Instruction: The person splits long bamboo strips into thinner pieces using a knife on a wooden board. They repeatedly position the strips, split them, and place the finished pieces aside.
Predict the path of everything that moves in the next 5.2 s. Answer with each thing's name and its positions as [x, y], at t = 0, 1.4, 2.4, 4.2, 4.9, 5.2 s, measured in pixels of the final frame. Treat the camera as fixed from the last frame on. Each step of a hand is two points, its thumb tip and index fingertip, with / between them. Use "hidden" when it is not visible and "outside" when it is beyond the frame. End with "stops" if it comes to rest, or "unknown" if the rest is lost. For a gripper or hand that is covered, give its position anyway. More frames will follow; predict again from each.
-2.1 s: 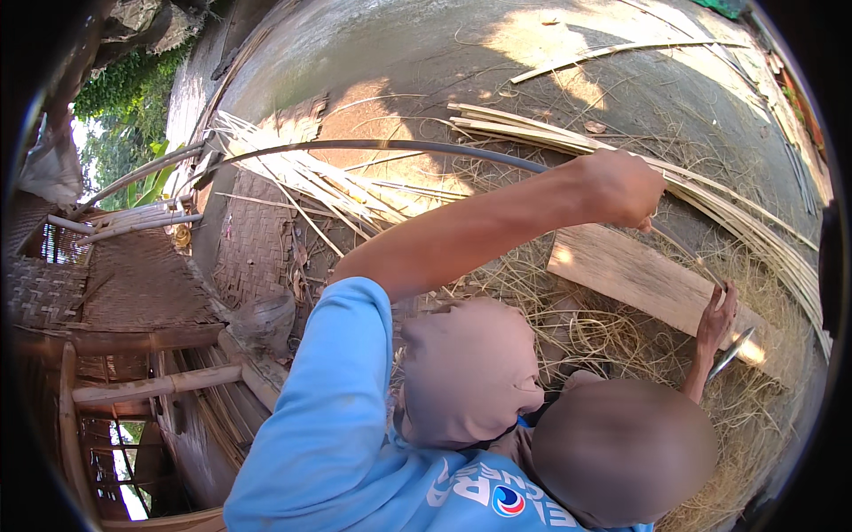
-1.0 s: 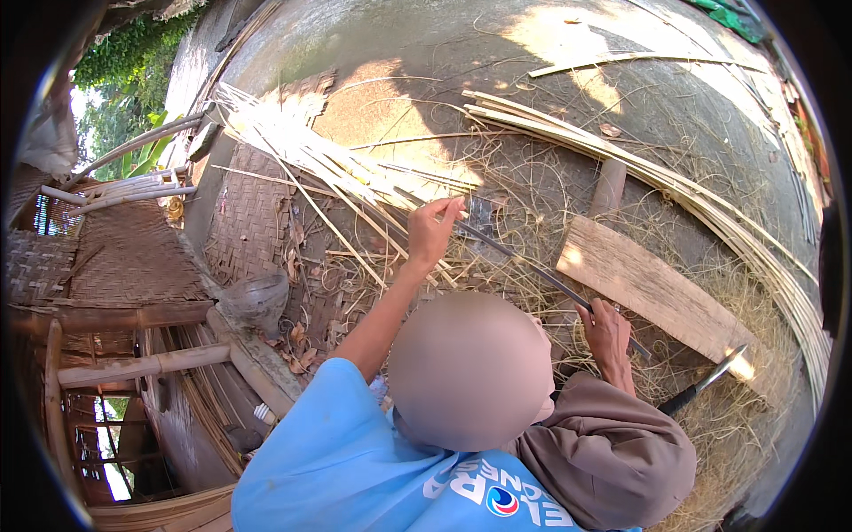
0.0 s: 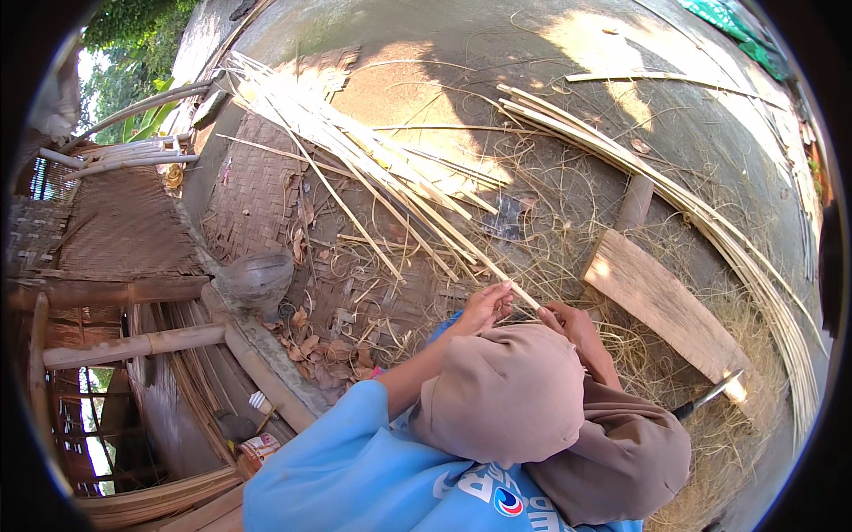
large knife with black handle: [703, 399] [707, 398] [709, 393] [651, 357] [716, 391] [722, 382]
long flat bamboo strip, pale with one dark side: hidden hidden [736, 273] [698, 342] [682, 341] [667, 334]
long thin pale bamboo strip: hidden hidden [691, 263] [657, 251] stops
left hand: [505, 281]/[511, 284] [617, 146]/[616, 134] [604, 203]/[591, 197] [564, 304]/[536, 305] [508, 287]/[487, 302] [485, 286]/[468, 301]
right hand: [547, 308]/[551, 313] [673, 406]/[686, 413] [675, 399]/[679, 406] [627, 379]/[628, 394] [680, 392]/[667, 407] [696, 389]/[680, 406]

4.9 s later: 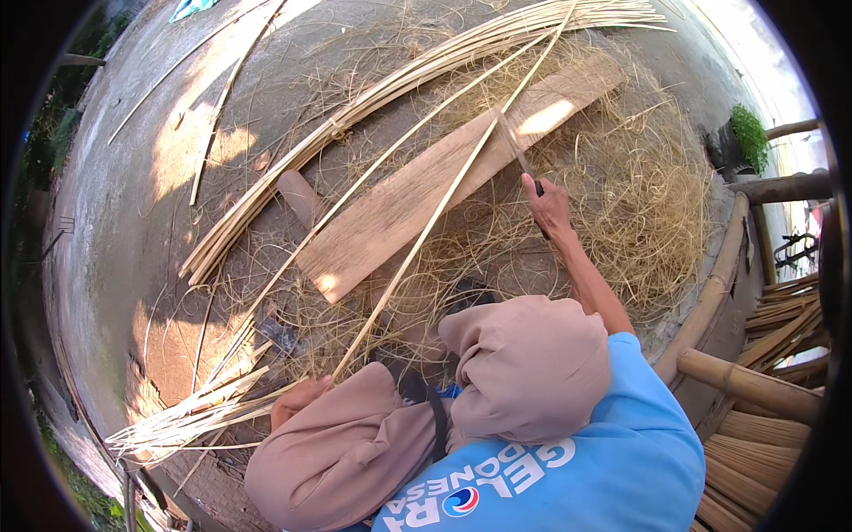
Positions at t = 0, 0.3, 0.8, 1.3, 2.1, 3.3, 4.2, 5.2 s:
large knife with black handle: [522, 162] [517, 150] [480, 191] [439, 240] [455, 190] [454, 203] [528, 145] [368, 312]
long flat bamboo strip, pale with one dark side: [453, 189] [447, 196] [461, 178] [452, 188] [438, 177] [447, 168] [445, 165] [447, 142]
left hand: [319, 380]/[329, 400] [324, 387]/[334, 404] [351, 346]/[347, 359] [337, 379]/[337, 390] [352, 333]/[356, 355] [368, 316]/[370, 338] [365, 309]/[365, 334] [450, 146]/[435, 153]
right hand: [514, 199]/[528, 216] [519, 177]/[535, 197] [479, 229]/[500, 238] [484, 211]/[506, 217] [466, 216]/[488, 229] [471, 224]/[494, 234] [526, 155]/[539, 181] [424, 328]/[429, 328]

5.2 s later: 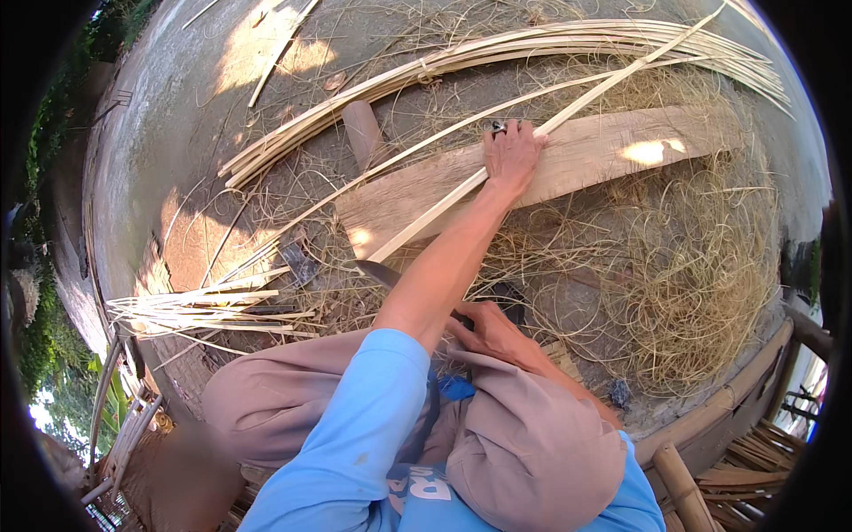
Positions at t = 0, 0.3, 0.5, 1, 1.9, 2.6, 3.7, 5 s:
large knife with black handle: [397, 279] [488, 188] [460, 212] [481, 184] [480, 170] [401, 242] [393, 294] [457, 264]
long flat bamboo strip, pale with one dark side: [546, 129] [542, 117] [540, 118] [539, 118] [535, 107] [524, 101] [529, 111] [542, 141]
left hand: [548, 136]/[528, 135] [551, 118]/[539, 121] [550, 119]/[539, 123] [554, 120]/[536, 124] [541, 102]/[532, 120] [532, 104]/[525, 116] [542, 122]/[528, 110] [412, 269]/[405, 290]
right hand: [447, 318]/[452, 318] [483, 253]/[482, 258] [473, 265]/[474, 251] [468, 269]/[467, 258] [483, 226]/[485, 215] [432, 301]/[425, 283] [428, 319]/[425, 297] [489, 268]/[513, 279]

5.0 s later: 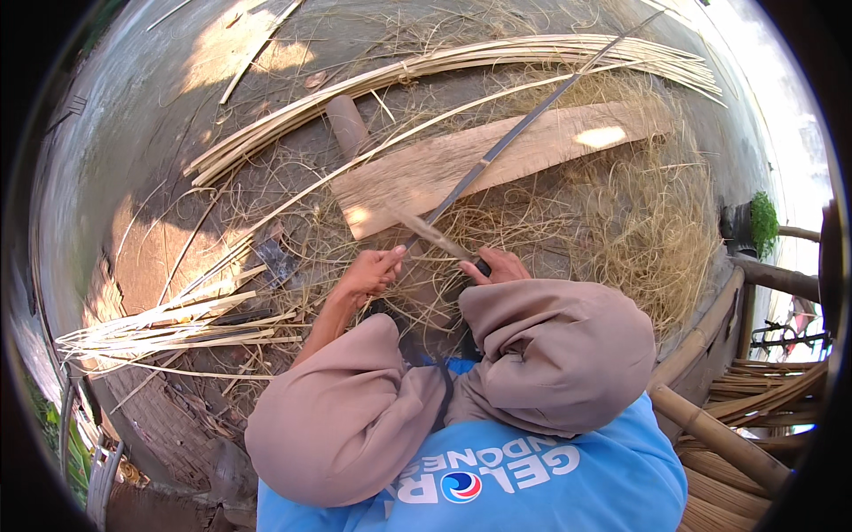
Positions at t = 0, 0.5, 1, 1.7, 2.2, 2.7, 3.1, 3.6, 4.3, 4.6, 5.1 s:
large knife with black handle: [445, 243] [523, 164] [523, 169] [516, 172] [539, 167] [470, 202] [528, 153] [573, 163] [440, 217] [423, 233] [419, 242]
long flat bamboo strip, pale with one dark side: [519, 128] [502, 141] [503, 153] [502, 148] [499, 154] [492, 148] [497, 154] [477, 154] [466, 136] [470, 141] [477, 141]
left hand: [404, 251]/[396, 273] [355, 289]/[345, 313] [344, 308]/[335, 326] [361, 285]/[351, 294] [355, 293]/[360, 312] [368, 276]/[356, 301] [343, 316]/[341, 335] [341, 290]/[337, 302] [327, 274]/[320, 300] [334, 272]/[327, 298] [339, 273]/[332, 294]
right hand: [478, 241]/[496, 253] [518, 195]/[533, 215] [525, 181]/[534, 207] [524, 199]/[544, 216] [537, 173]/[542, 196] [481, 236]/[501, 241] [530, 184]/[543, 203] [570, 166]/[560, 185] [464, 224]/[465, 243] [445, 247]/[454, 266] [444, 255]/[454, 269]

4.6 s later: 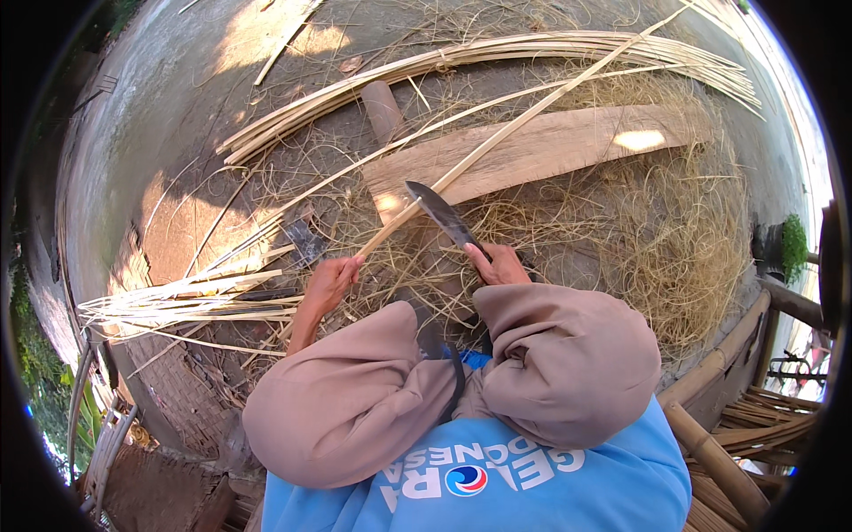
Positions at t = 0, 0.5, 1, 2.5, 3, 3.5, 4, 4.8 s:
large knife with black handle: [451, 223] [447, 233] [571, 147] [458, 239] [576, 160] [616, 161] [553, 168] [538, 177]
long flat bamboo strip, pale with one dark side: [503, 133] [509, 134] [510, 156] [498, 166] [501, 169] [489, 196] [505, 181] [513, 174]
left hand: [360, 257]/[351, 282] [364, 259]/[356, 278] [346, 321]/[337, 309] [404, 256]/[389, 267] [388, 271]/[380, 272] [350, 299]/[347, 291] [381, 278]/[378, 262] [401, 256]/[386, 269]
right hand: [473, 240]/[481, 259] [471, 247]/[480, 262] [577, 185]/[591, 179] [496, 244]/[516, 251] [568, 192]/[581, 213] [616, 164]/[617, 192] [559, 201]/[571, 219] [540, 216]/[557, 230]

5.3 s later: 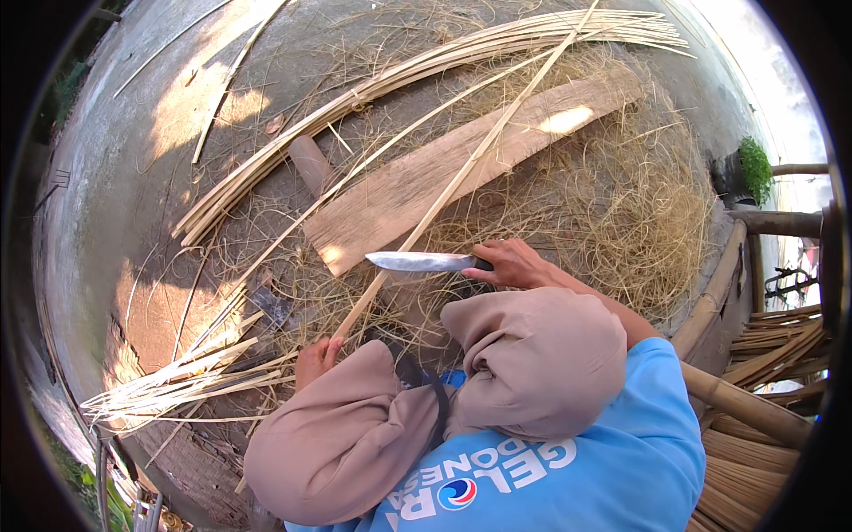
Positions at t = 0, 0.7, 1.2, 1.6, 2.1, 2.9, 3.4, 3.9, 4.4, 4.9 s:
large knife with black handle: [437, 262] [540, 143] [534, 145] [435, 264] [522, 154] [509, 147] [517, 137] [572, 179] [597, 204] [458, 190]
long flat bamboo strip, pale with one dark side: [439, 203] [447, 207] [446, 212] [445, 203] [421, 229] [425, 211] [403, 221] [371, 196] [411, 213] [400, 225]
thin bamboo sliver: hidden hidden hidden hidden [471, 151] [438, 167] [477, 194] [522, 228] hidden hidden
left hand: [336, 341]/[331, 357] [352, 329]/[341, 345] [316, 363]/[313, 380] [347, 322]/[342, 351] [288, 383]/[289, 401] [301, 358]/[299, 378] [295, 368]/[296, 389] [321, 250]/[314, 283] [368, 277]/[359, 303] [341, 324]/[336, 340]
right hand: [479, 231]/[501, 232] [529, 176]/[546, 192] [538, 149]/[551, 172] [460, 282]/[477, 275] [531, 178]/[548, 193] [518, 168]/[536, 183] [530, 157]/[548, 176] [589, 175]/[568, 189] [603, 193]/[584, 206] [466, 232]/[485, 235]

